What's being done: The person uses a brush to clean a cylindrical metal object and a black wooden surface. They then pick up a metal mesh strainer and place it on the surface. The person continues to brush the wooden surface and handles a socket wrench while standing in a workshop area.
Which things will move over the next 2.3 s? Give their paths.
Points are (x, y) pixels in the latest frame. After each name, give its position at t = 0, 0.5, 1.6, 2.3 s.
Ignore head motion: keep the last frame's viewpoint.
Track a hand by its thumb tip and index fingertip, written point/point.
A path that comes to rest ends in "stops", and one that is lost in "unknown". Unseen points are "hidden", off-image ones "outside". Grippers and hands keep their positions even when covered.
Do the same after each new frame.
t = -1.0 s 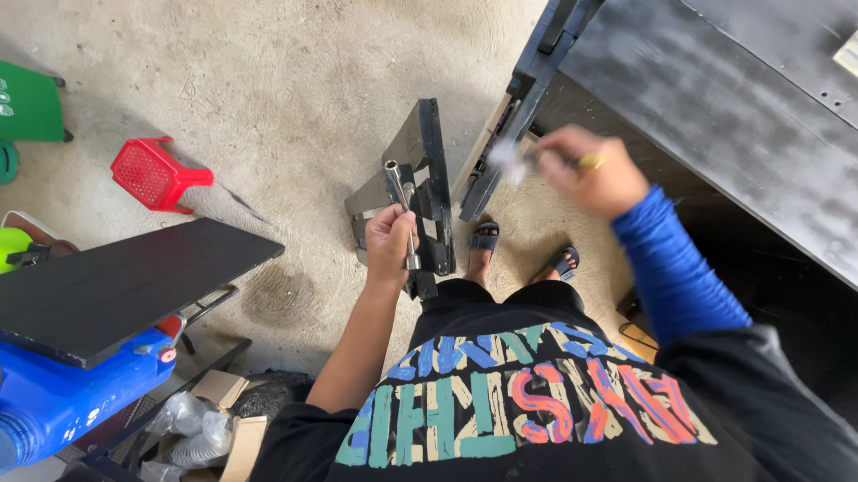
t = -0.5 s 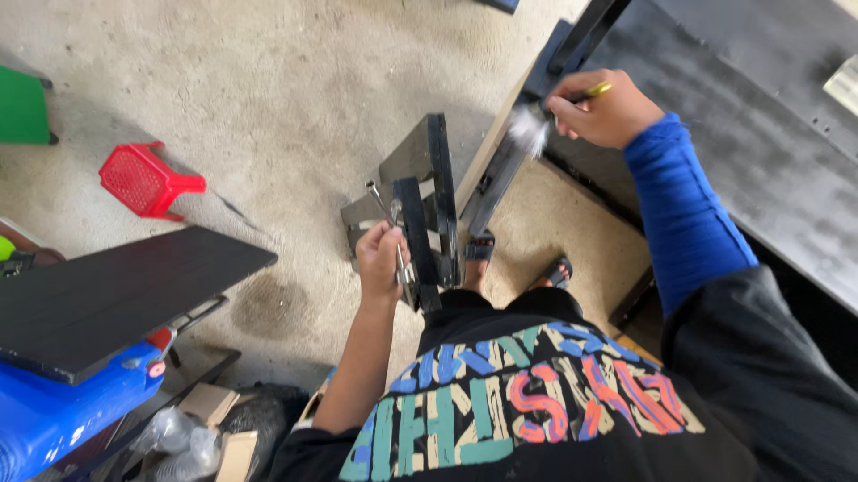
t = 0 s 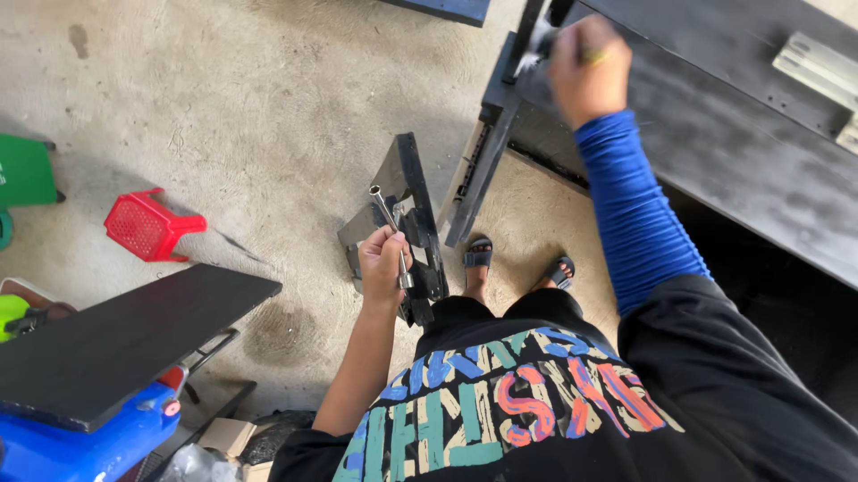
paintbrush with yellow handle: (560, 47) (557, 222) (753, 378) (718, 423)
metal Y-shaped socket wrench: (391, 233) (419, 239) (598, 305) (618, 314)
left hand: (400, 235)/(400, 246) (425, 246)/(423, 254) (597, 312)/(595, 320) (615, 320)/(613, 327)
right hand: (567, 30)/(565, 48) (555, 218)/(550, 216) (745, 373)/(736, 367) (732, 410)/(720, 420)

